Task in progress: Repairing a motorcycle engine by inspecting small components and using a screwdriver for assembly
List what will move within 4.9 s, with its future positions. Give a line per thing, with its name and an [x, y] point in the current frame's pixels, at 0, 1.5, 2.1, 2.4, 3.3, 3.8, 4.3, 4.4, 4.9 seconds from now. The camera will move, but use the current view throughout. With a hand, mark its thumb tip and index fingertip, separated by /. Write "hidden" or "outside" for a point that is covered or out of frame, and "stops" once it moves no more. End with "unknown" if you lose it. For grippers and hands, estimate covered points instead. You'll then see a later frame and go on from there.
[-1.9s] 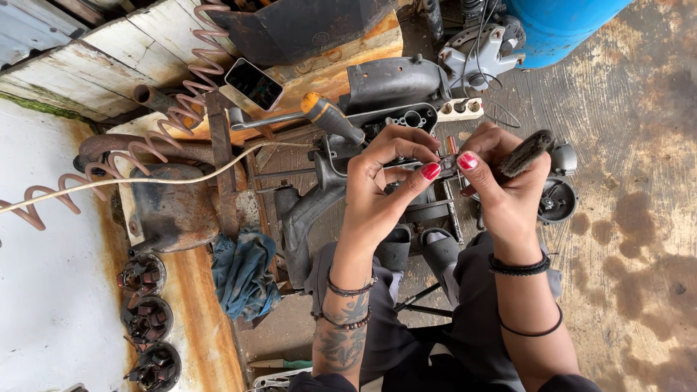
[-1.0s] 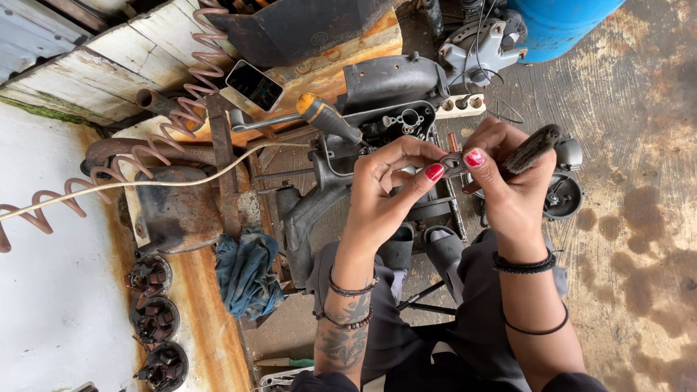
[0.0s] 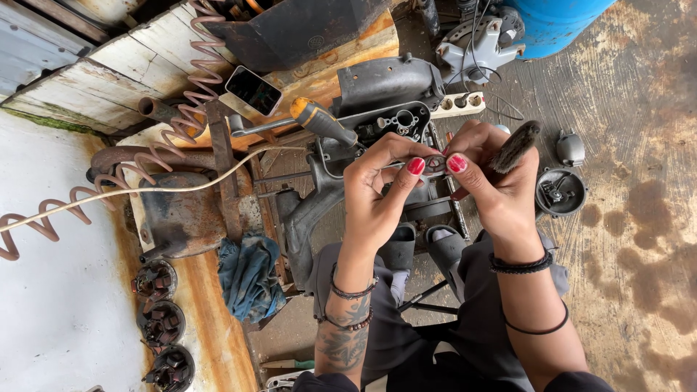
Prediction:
dirty brush with red handle: [512, 151] [512, 147] [517, 154] [513, 157] [492, 161] [515, 157] stops
left hand: [426, 160]/[436, 151] [439, 173]/[433, 138] [435, 167]/[435, 144] [439, 170]/[443, 145] [419, 165]/[421, 140] [432, 169]/[433, 146] [424, 168]/[417, 148] [421, 167]/[413, 147] [421, 166]/[420, 152]
right hand: [452, 153]/[455, 163] [452, 151]/[452, 154] [445, 158]/[445, 141] [445, 153]/[451, 143] [433, 161]/[436, 153] [447, 149]/[452, 149] [444, 155]/[451, 154] [443, 157]/[450, 156] [440, 157]/[442, 147]

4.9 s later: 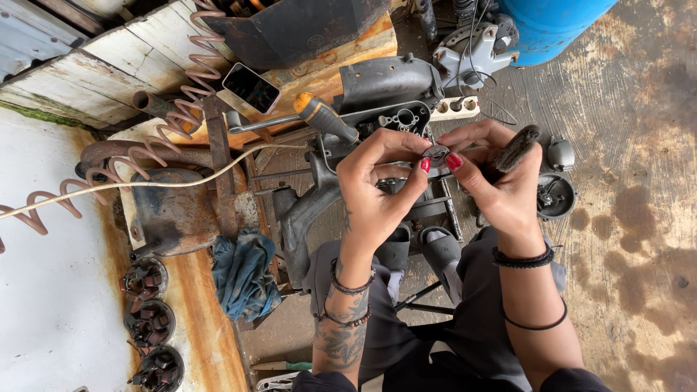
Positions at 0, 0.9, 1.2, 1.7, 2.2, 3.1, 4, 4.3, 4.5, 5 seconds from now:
dirty brush with red handle: [513, 152] [509, 155] [510, 154] [511, 153] [520, 152] [527, 149] stops
small metal ring part: [436, 152] [441, 154] [441, 153] [440, 154] [446, 151] [445, 152] [451, 159] stops
left hand: [426, 161]/[426, 146] [434, 158]/[440, 142] [434, 158]/[437, 137] [429, 150]/[424, 123] [443, 156]/[437, 128] [442, 164]/[437, 145] [447, 172]/[440, 160] [446, 172]/[440, 162] [443, 168]/[439, 160] [439, 168]/[438, 162]
right hand: [444, 152]/[446, 143] [444, 156]/[448, 145] [445, 151]/[449, 144] [444, 158]/[441, 145] [451, 153]/[456, 144] [456, 150]/[454, 144] [465, 149]/[464, 159] [464, 146]/[465, 157] [461, 147]/[464, 157] [460, 149]/[463, 161]

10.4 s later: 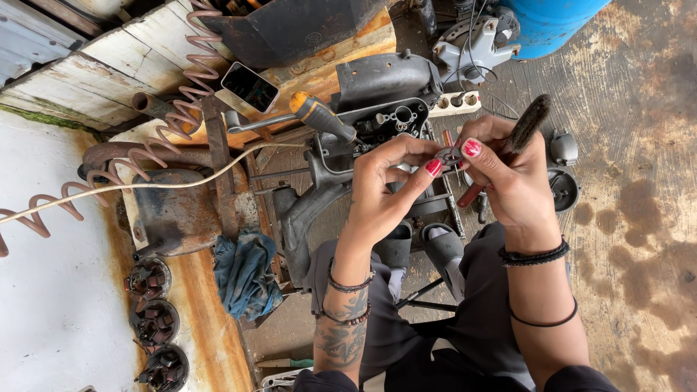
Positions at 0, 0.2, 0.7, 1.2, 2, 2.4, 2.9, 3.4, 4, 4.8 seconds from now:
dirty brush with red handle: [522, 132] [524, 134] [520, 156] [528, 154] [531, 150] [527, 150] [521, 152] [527, 149] [512, 157] [500, 162]
small metal ring part: [449, 157] [449, 155] [443, 144] [451, 143] [453, 146] [452, 147] [447, 149] [450, 146] [441, 146] [435, 144]
left hand: [441, 164]/[445, 151] [440, 162]/[445, 154] [427, 147]/[430, 146] [440, 155]/[439, 152] [442, 158]/[440, 155] [440, 159]/[439, 153] [435, 157]/[436, 154] [442, 158]/[441, 146] [434, 154]/[434, 136] [428, 149]/[428, 127]
right hand: [465, 140]/[464, 150] [464, 140]/[465, 152] [452, 140]/[458, 147] [466, 139]/[470, 147] [464, 144]/[468, 151] [462, 143]/[466, 150] [456, 146]/[462, 151] [460, 144]/[466, 151] [446, 144]/[454, 153] [440, 144]/[449, 155]

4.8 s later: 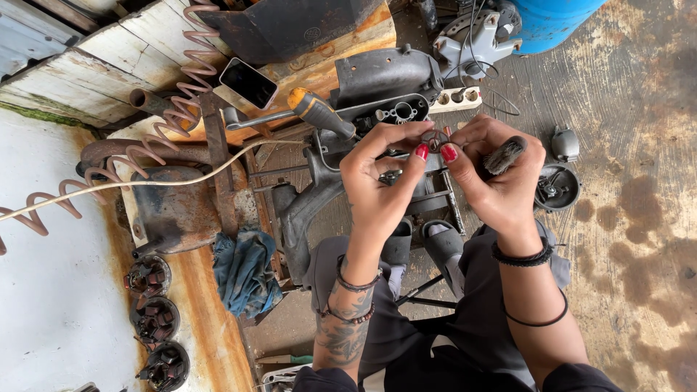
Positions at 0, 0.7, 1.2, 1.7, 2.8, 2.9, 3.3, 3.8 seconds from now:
dirty brush with red handle: [501, 159] [513, 156] [516, 153] [528, 147] [487, 163] [487, 167] [488, 166] [486, 160]
small metal ring part: [435, 142] [441, 146] [441, 148] [445, 150] [419, 164] [418, 169] [414, 179] [440, 164]
left hand: [427, 147]/[428, 123] [431, 151]/[430, 126] [430, 154]/[430, 126] [439, 155]/[438, 132] [408, 167]/[410, 160] [405, 170]/[407, 162] [403, 191]/[402, 178] [241, 118]/[239, 93]
right hand: [440, 141]/[449, 152] [447, 142]/[453, 151] [450, 148]/[456, 155] [462, 144]/[465, 147] [421, 165]/[428, 163] [419, 169]/[425, 167] [426, 169]/[431, 168] [448, 160]/[456, 161]

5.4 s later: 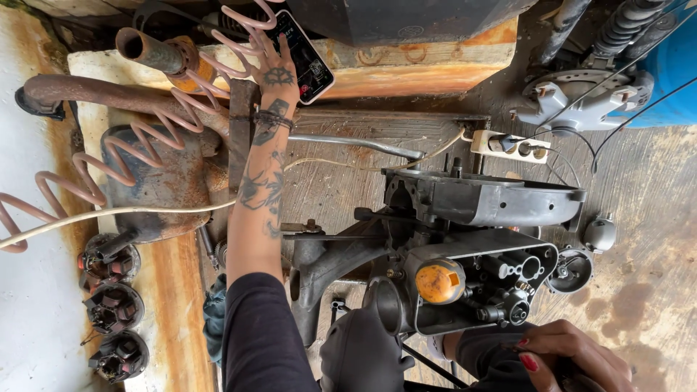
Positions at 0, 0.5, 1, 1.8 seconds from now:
left hand: [278, 50]/[279, 36] [262, 37]/[242, 17] [275, 36]/[246, 12] outside/[466, 348]
right hand: [525, 346]/[520, 353] [539, 352]/[534, 359] [546, 366]/[548, 366] outside/[521, 386]

